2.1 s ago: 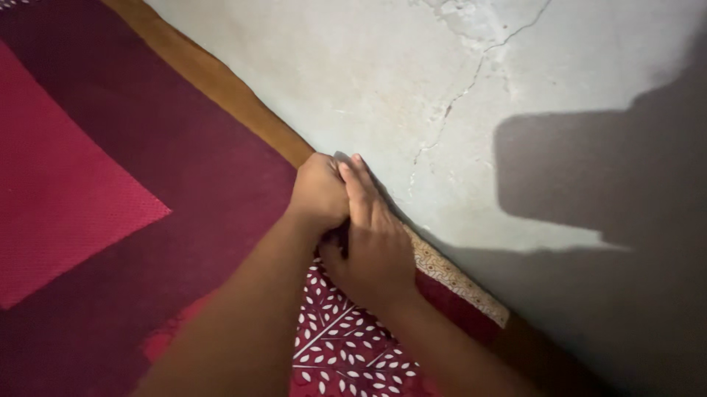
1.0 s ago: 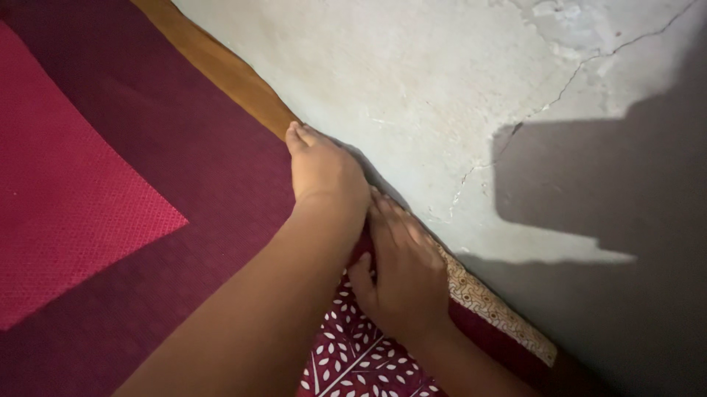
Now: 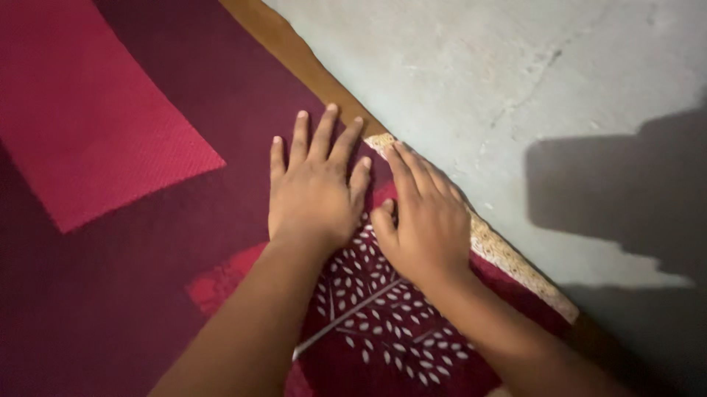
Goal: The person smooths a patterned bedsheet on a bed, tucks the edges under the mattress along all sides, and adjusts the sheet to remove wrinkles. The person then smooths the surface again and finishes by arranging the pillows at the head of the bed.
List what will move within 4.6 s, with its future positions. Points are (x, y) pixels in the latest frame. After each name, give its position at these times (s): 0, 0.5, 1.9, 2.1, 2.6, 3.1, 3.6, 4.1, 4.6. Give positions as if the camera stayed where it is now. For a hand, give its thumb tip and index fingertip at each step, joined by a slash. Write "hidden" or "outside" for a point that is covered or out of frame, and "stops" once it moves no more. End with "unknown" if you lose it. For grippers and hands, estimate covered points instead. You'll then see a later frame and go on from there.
maroon patterned bedsheet: (199, 210) (236, 281) (54, 308) outside outside outside outside outside outside
left hand: (364, 164)/(352, 119) (419, 230)/(420, 178) (316, 324)/(281, 274) (215, 387)/(195, 335) outside outside unknown
right hand: (390, 204)/(399, 148) (424, 238)/(433, 184) (546, 270)/(524, 231) (463, 259)/(438, 233) (90, 395)/outside outside outside outside outside

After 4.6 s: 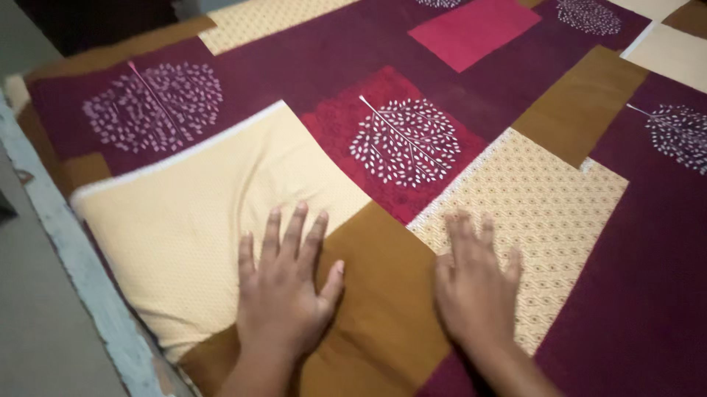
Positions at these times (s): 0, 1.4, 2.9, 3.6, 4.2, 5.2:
maroon patterned bedsheet: (387, 193) (381, 161) (323, 155) (285, 168) (294, 177) (260, 134)
left hand: (342, 265)/(322, 211) (354, 274)/(332, 227) (324, 256)/(290, 199) (145, 166)/(49, 166) (105, 155)/(51, 173) (57, 111)/(65, 145)
right hand: (445, 247)/(457, 206) (332, 189)/(325, 155) (345, 215)/(346, 180) (198, 333)/(179, 270) (140, 326)/(94, 269) (82, 251)/(85, 193)

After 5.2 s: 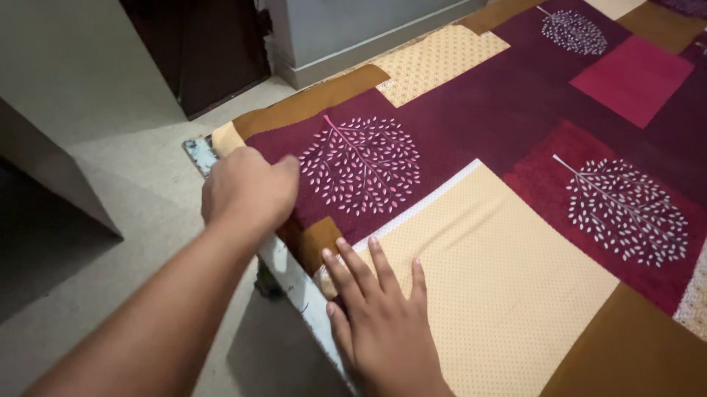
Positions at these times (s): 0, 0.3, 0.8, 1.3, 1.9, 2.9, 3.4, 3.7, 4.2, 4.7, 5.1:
maroon patterned bedsheet: (497, 204) (497, 201) (472, 179) (435, 149) (437, 141) (412, 124) (402, 116) (408, 115) (404, 117) (369, 126) (372, 124)
left hand: (292, 170)/(277, 196) (313, 163)/(257, 119) (270, 155)/(211, 130) (269, 162)/(220, 121) (273, 165)/(226, 127) (274, 165)/(230, 124) (275, 166)/(231, 123) (279, 167)/(234, 123) (266, 161)/(218, 125) (242, 160)/(194, 127) (240, 150)/(200, 120)
right hand: (331, 307)/(334, 252) (328, 308)/(331, 250) (334, 278)/(331, 237) (286, 188)/(284, 156) (328, 159)/(332, 133) (301, 166)/(295, 130) (288, 156)/(280, 127) (292, 159)/(285, 129) (283, 159)/(279, 129) (263, 165)/(265, 138) (261, 168)/(265, 142)

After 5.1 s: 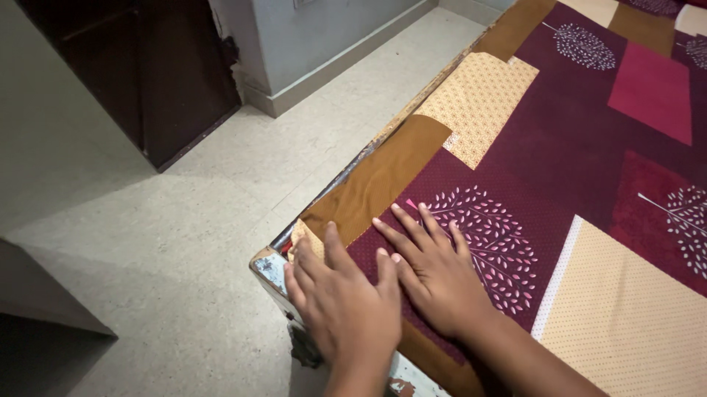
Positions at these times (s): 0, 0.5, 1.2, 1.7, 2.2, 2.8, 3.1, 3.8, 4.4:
maroon patterned bedsheet: (552, 210) (567, 206) (577, 163) (575, 147) (591, 143) (588, 134) (571, 122) (571, 106) (613, 90)
left hand: (382, 249)/(319, 218) (422, 205)/(388, 163) (366, 179)/(346, 187) (369, 181)/(349, 189) (369, 188)/(348, 188) (380, 203)/(370, 173) (359, 202)/(353, 193) (463, 84)/(456, 57) (440, 67)/(434, 51)
right hand: (394, 257)/(381, 222) (404, 265)/(399, 224) (417, 254)/(406, 222) (461, 195)/(465, 162) (453, 173)/(466, 137) (408, 205)/(401, 169) (393, 186)/(397, 149) (378, 166)/(389, 150) (510, 100)/(528, 87)

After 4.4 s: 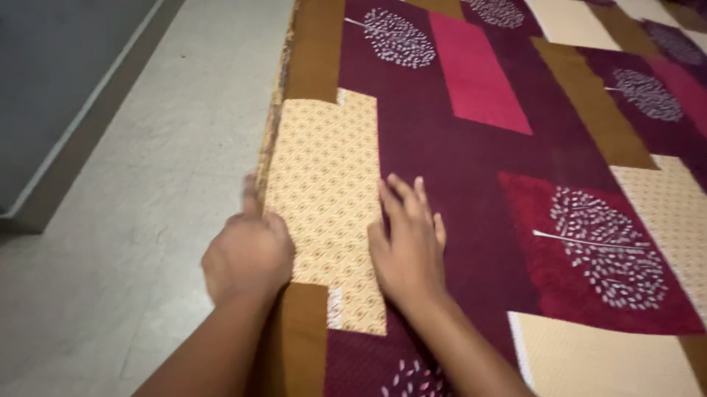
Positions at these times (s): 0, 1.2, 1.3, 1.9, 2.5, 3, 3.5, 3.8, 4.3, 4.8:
maroon patterned bedsheet: (486, 193) (469, 135) (463, 133) (432, 131) (420, 103) (427, 92) (417, 71) (420, 49) (446, 50) (456, 52)
left hand: (269, 213)/(246, 178) (288, 193)/(269, 208) (287, 192)/(268, 210) (269, 171)/(257, 188) (352, 76)/(321, 31) (348, 55)/(330, 16) (285, 25)/(270, 14) (285, 33)/(275, 51) (283, 39)/(270, 57) (281, 42)/(268, 61)
right hand: (377, 222)/(387, 187) (310, 202)/(295, 175) (307, 198)/(294, 181) (280, 177)/(279, 178) (276, 188)/(273, 177) (257, 196)/(267, 197) (275, 168)/(274, 152) (375, 87)/(387, 61) (343, 59)/(348, 33) (322, 63)/(320, 54)

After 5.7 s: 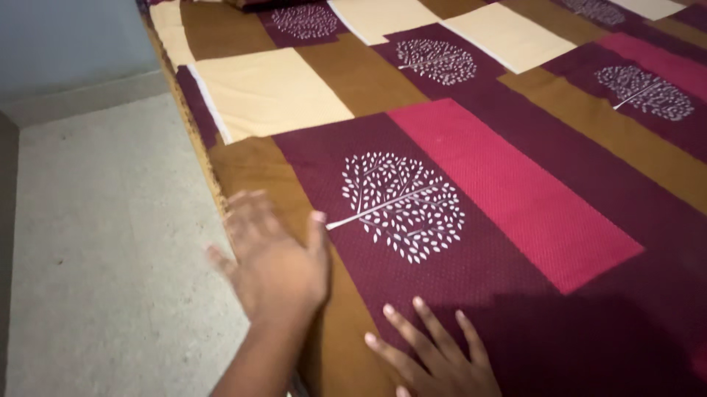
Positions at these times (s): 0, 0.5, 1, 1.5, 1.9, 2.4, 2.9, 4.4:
maroon patterned bedsheet: (453, 187) (422, 164) (401, 135) (388, 114) (395, 119) (354, 93) (365, 89) (336, 48)
left hand: (316, 215)/(253, 189) (272, 155)/(214, 139) (255, 166)/(197, 152) (266, 152)/(214, 116) (242, 102)/(204, 93) (247, 104)/(215, 79) (237, 108)/(192, 98) (299, 64)/(280, 49)
right hand: (394, 379)/(379, 332) (377, 377)/(373, 334) (351, 163)/(346, 136) (278, 169)/(269, 137) (293, 168)/(281, 137) (295, 164)/(282, 133) (291, 185)/(281, 152) (297, 83)/(297, 72)

